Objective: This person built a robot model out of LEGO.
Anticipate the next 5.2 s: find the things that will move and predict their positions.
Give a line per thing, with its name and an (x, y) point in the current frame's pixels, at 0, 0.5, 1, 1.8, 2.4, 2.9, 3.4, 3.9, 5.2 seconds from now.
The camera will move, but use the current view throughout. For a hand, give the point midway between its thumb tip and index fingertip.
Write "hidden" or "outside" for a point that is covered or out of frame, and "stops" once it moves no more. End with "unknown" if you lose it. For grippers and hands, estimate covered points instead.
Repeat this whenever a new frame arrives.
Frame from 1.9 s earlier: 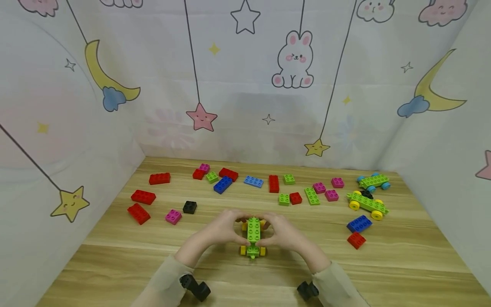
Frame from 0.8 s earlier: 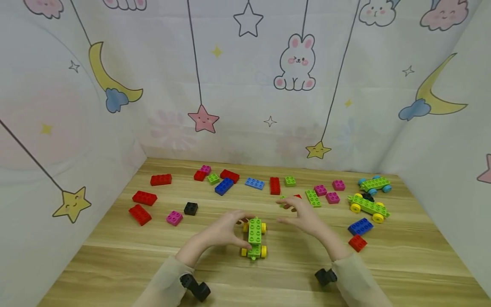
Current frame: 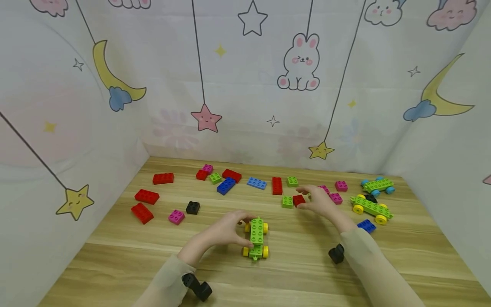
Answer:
small red square brick: (298, 200) (299, 201) (299, 201) (292, 193) (269, 203) (260, 214) (259, 219) stops
right hand: (292, 196) (291, 198) (292, 199) (284, 193) (261, 202) (252, 213) (251, 219) stops

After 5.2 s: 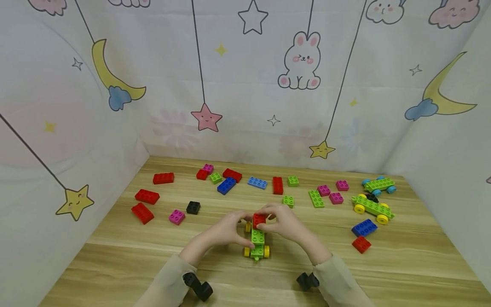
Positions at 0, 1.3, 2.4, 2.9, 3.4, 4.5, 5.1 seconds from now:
green toy car with yellow wheels and stacked green bricks: (257, 240) (258, 240) (258, 240) (258, 239) (258, 240) (257, 240) (247, 235)
small red square brick: (259, 221) (258, 221) (259, 221) (258, 222) (258, 223) (258, 223) (248, 217)
left hand: (252, 230) (252, 231) (252, 231) (251, 230) (251, 220) (251, 220) (242, 214)

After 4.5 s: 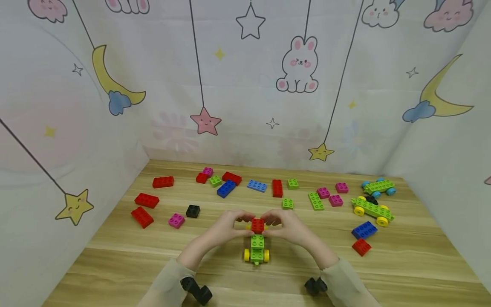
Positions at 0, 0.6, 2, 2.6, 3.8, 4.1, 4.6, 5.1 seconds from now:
green toy car with yellow wheels and stacked green bricks: (257, 243) (246, 239) (217, 223) (221, 225) stops
small red square brick: (258, 226) (247, 220) (218, 206) stops
left hand: (251, 223) (242, 217) (213, 202) (214, 199) (222, 199) (229, 203) (236, 208) (236, 208)
right hand: (256, 225) (246, 218) (218, 203) (228, 200) (331, 183) (350, 186) (363, 193) (362, 201)

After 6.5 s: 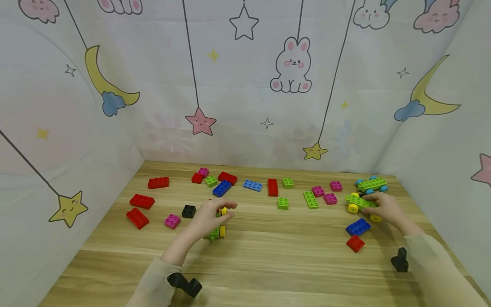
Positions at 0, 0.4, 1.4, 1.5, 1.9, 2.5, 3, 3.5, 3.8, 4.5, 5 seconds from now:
flat green car base with yellow wheels: (364, 205) (360, 197) (308, 204) (303, 207) (290, 221) (289, 230) (288, 233) (288, 234) stops
left hand: (233, 208) (234, 210) (260, 208) (264, 208) (272, 214) (271, 221) (271, 225) (271, 227) (270, 227) (269, 226) (273, 227)
right hand: (355, 204) (349, 195) (300, 201) (295, 205) (283, 218) (280, 227) (280, 231) (279, 232) (279, 233) (280, 233) (290, 227)

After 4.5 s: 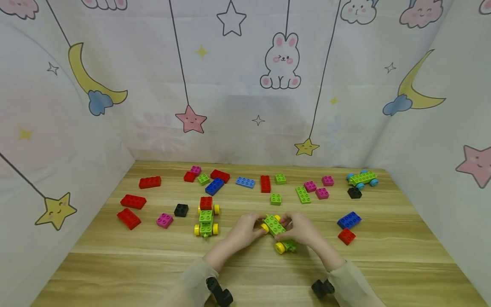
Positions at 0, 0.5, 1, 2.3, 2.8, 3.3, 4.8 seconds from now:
left hand: (262, 222) (266, 223) (267, 230) (270, 232) stops
right hand: (273, 229) (283, 223) (280, 225) (275, 231) (275, 232) (276, 230) (306, 179)

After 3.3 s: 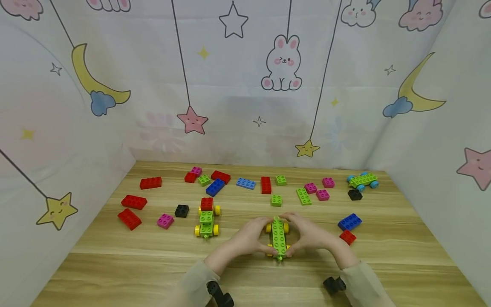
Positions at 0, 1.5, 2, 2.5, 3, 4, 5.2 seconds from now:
small pink square brick: (310, 188) (310, 188) (310, 188) (309, 188) (310, 188) (302, 176) (281, 215)
right hand: (277, 231) (307, 181) (304, 183) (302, 185) (302, 187) (296, 177) (273, 215)

